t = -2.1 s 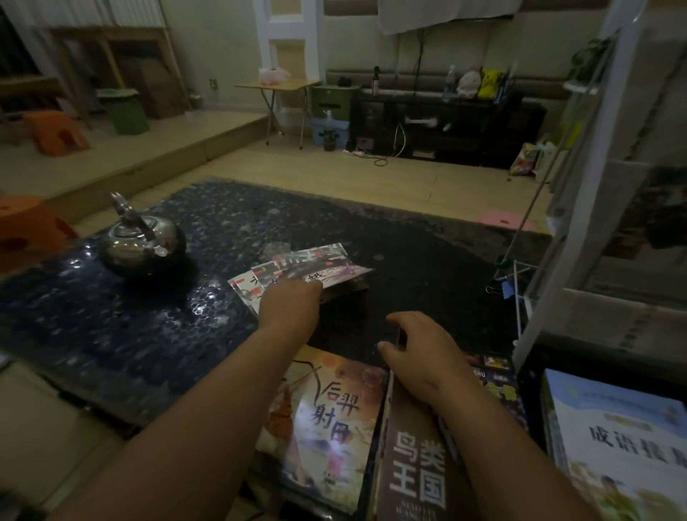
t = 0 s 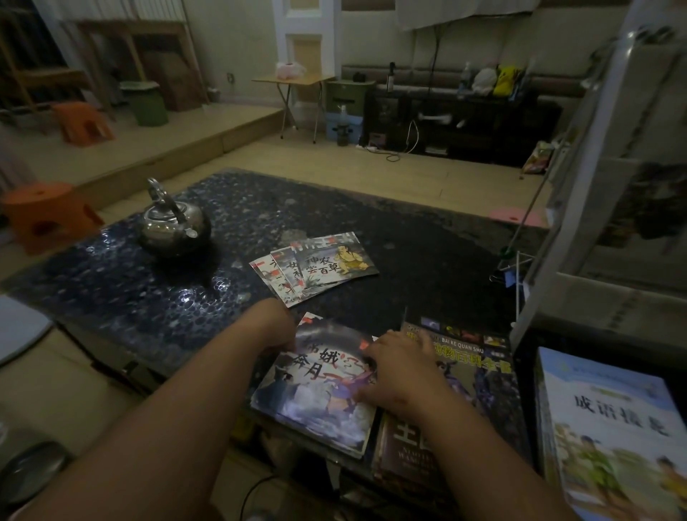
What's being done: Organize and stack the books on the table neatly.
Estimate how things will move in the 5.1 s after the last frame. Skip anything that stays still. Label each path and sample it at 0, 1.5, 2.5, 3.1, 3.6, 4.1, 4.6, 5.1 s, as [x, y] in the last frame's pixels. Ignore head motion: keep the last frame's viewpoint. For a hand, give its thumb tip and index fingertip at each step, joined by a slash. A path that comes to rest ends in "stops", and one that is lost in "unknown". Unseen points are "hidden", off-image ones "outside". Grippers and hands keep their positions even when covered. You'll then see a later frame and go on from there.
purple moon-goddess picture book (嫦娥奔月): [320, 382] [334, 396] [334, 396] [334, 396] hidden hidden hidden hidden
gray picture book with yellow-clad man (神农尝百草): [335, 260] [346, 261] [388, 301] [342, 343] [325, 371] [325, 383] [325, 382] [331, 393]
left hand: [288, 341]/[284, 332] [339, 285]/[326, 256] [359, 322]/[363, 297] [309, 304]/[307, 280] [296, 310]/[304, 302] [296, 320]/[300, 322] [295, 326]/[299, 327] [343, 301]/[324, 258]
right hand: [347, 388]/[359, 353] [390, 321]/[397, 300] [440, 294]/[431, 292] [385, 336]/[384, 317] [368, 359]/[369, 339] [351, 384]/[360, 349] [349, 380]/[360, 355] [383, 332]/[387, 310]

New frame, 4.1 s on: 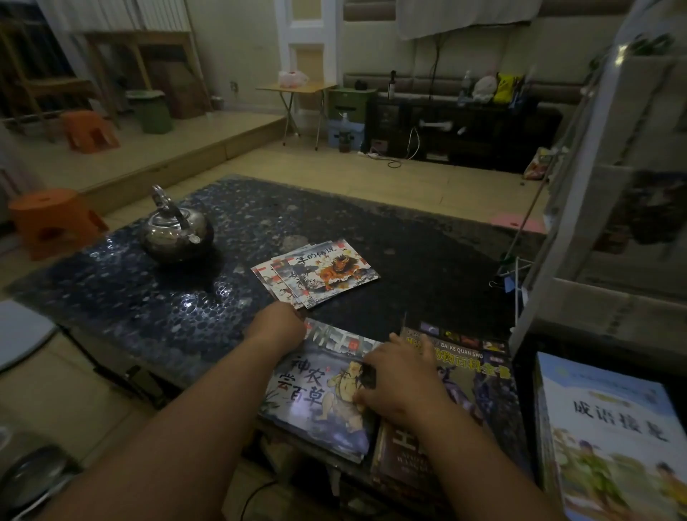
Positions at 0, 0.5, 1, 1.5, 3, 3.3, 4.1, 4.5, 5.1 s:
picture book with orange beast (年的传说): [334, 270] [334, 270] [334, 270] [334, 270] [372, 325] [346, 350] [323, 383] [325, 384] [330, 394]
left hand: [296, 325]/[301, 327] [295, 330]/[299, 331] [343, 306]/[325, 263] [343, 292]/[342, 256] [299, 304]/[311, 292] [317, 313]/[312, 301] [302, 338]/[293, 331] [297, 332]/[291, 336] [333, 300]/[319, 281]
right hand: [350, 388]/[360, 353] [349, 384]/[359, 360] [382, 337]/[387, 314] [396, 327]/[402, 316] [413, 329]/[413, 304] [377, 348]/[382, 312] [352, 385]/[360, 349] [352, 391]/[362, 362] [385, 336]/[393, 315]

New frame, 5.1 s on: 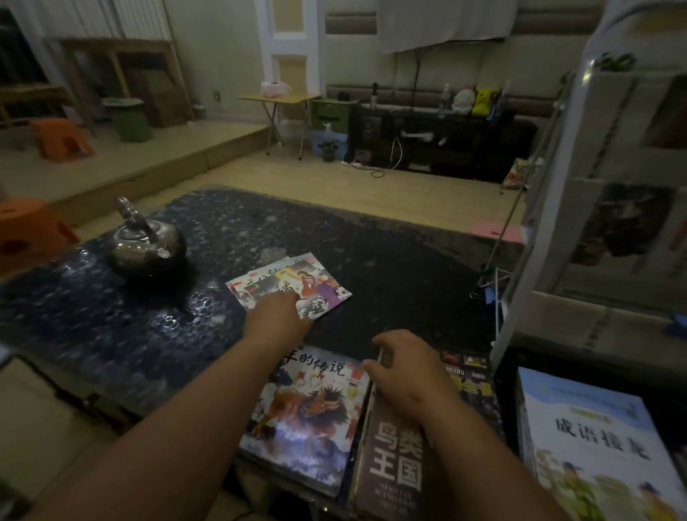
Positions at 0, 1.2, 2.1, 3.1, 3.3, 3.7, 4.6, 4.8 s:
picture book with woman in red and purple (女娲补天): [299, 289] [322, 283] [332, 354] [299, 411] [299, 411] [299, 411] [306, 416] [306, 416]
blue sea picture book (八仙过海): [258, 278] [258, 278] [258, 278] [258, 278] [258, 278] [258, 278] [258, 278] [302, 280]
left hand: [310, 317]/[296, 296] [301, 300]/[315, 274] [291, 306]/[297, 306] [273, 356]/[275, 344] [270, 359]/[271, 350] [271, 358]/[268, 357] [326, 318]/[309, 294] [317, 309]/[303, 277]
right hand: [362, 356]/[372, 331] [377, 325]/[385, 305] [386, 356]/[386, 325] [328, 388]/[340, 361] [325, 401]/[340, 371] [325, 401]/[340, 365] [367, 345]/[375, 322] [375, 338]/[382, 318]

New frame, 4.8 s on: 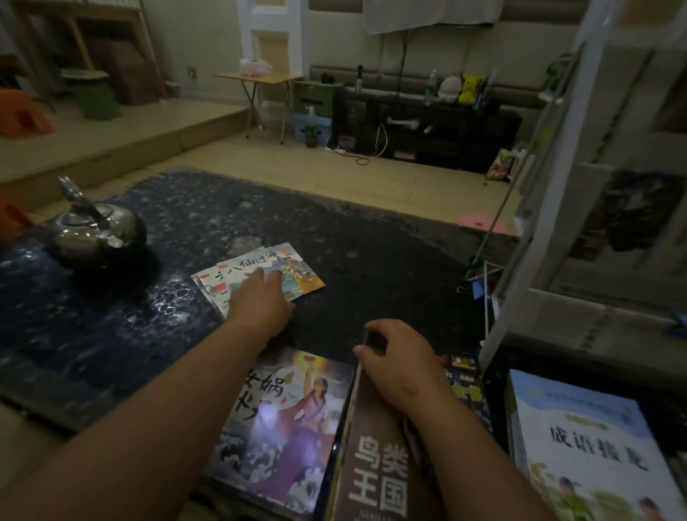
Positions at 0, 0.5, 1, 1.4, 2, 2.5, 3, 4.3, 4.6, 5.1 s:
blue sea picture book (八仙过海): [269, 276] [266, 281] [276, 286] [270, 288] [285, 287] [291, 271] [306, 326] [257, 425] [259, 427] [262, 427]
left hand: [293, 305]/[278, 269] [281, 301]/[280, 291] [285, 304]/[249, 285] [275, 315]/[232, 280] [278, 312]/[229, 304] [287, 270]/[266, 270] [289, 352]/[265, 322] [237, 373]/[224, 353] [245, 359]/[232, 353] [245, 353]/[234, 355]
right hand: [357, 340]/[364, 317] [357, 339]/[364, 317] [357, 337]/[363, 316] [354, 342]/[360, 321] [355, 346]/[361, 326] [351, 339]/[357, 320] [352, 338]/[367, 315] [292, 428]/[314, 364] [291, 417]/[313, 371] [292, 411]/[315, 362]

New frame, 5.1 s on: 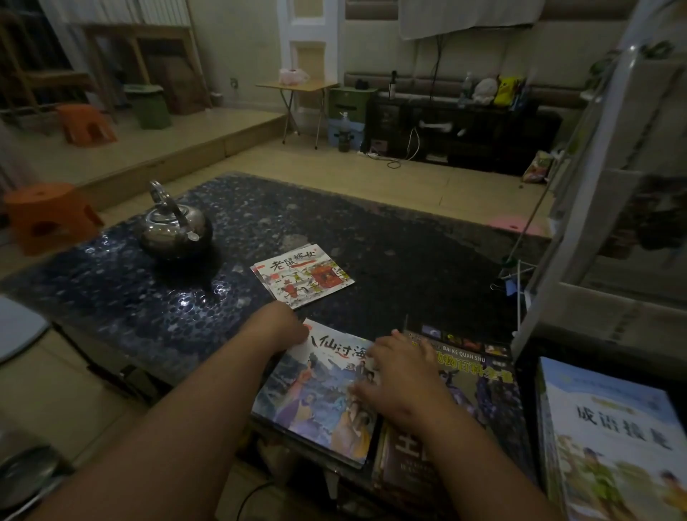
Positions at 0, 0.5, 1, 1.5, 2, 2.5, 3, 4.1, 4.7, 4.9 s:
white picture book with red sedan chair (老鼠嫁女): [303, 276] [303, 276] [322, 271] [330, 266] [343, 282] [373, 288] [352, 342] [318, 388] [322, 391] [325, 395]
left hand: [301, 331]/[292, 333] [324, 296]/[308, 273] [321, 297]/[307, 294] [310, 284]/[315, 269] [302, 290]/[309, 279] [310, 309]/[325, 287] [315, 318]/[318, 308] [305, 349]/[292, 338] [323, 320]/[297, 320] [327, 306]/[311, 295]
right hand: [346, 378]/[362, 342] [375, 343]/[389, 316] [382, 331]/[397, 309] [388, 322]/[401, 305] [390, 324]/[400, 309] [408, 309]/[413, 300] [395, 354]/[392, 329] [341, 391]/[360, 348] [358, 365]/[370, 336] [372, 350]/[380, 325]

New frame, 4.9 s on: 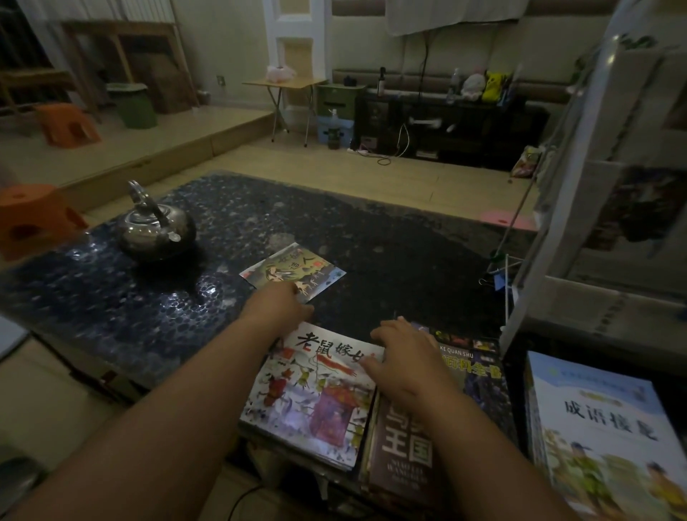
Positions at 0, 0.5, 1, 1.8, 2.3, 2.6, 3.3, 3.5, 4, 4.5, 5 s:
olive-green picture book (女娲造人): [293, 274] [304, 265] [316, 262] [348, 273] [363, 308] [348, 354] [296, 388] [299, 393] [300, 403] [304, 403] [310, 402]
left hand: [313, 305]/[297, 294] [306, 304]/[299, 282] [288, 280]/[288, 273] [296, 291]/[307, 275] [296, 311]/[315, 290] [304, 305]/[307, 297] [282, 326]/[278, 330] [287, 328]/[279, 330] [289, 340]/[279, 336] [292, 341]/[281, 341] [293, 339]/[282, 342]
right hand: [358, 349]/[367, 323] [371, 328]/[384, 306] [370, 326]/[381, 305] [371, 326]/[383, 304] [391, 312]/[392, 306] [384, 339]/[389, 322] [341, 376]/[351, 339] [336, 393]/[350, 340] [337, 402]/[350, 358] [333, 408]/[345, 366] [334, 406]/[347, 371]

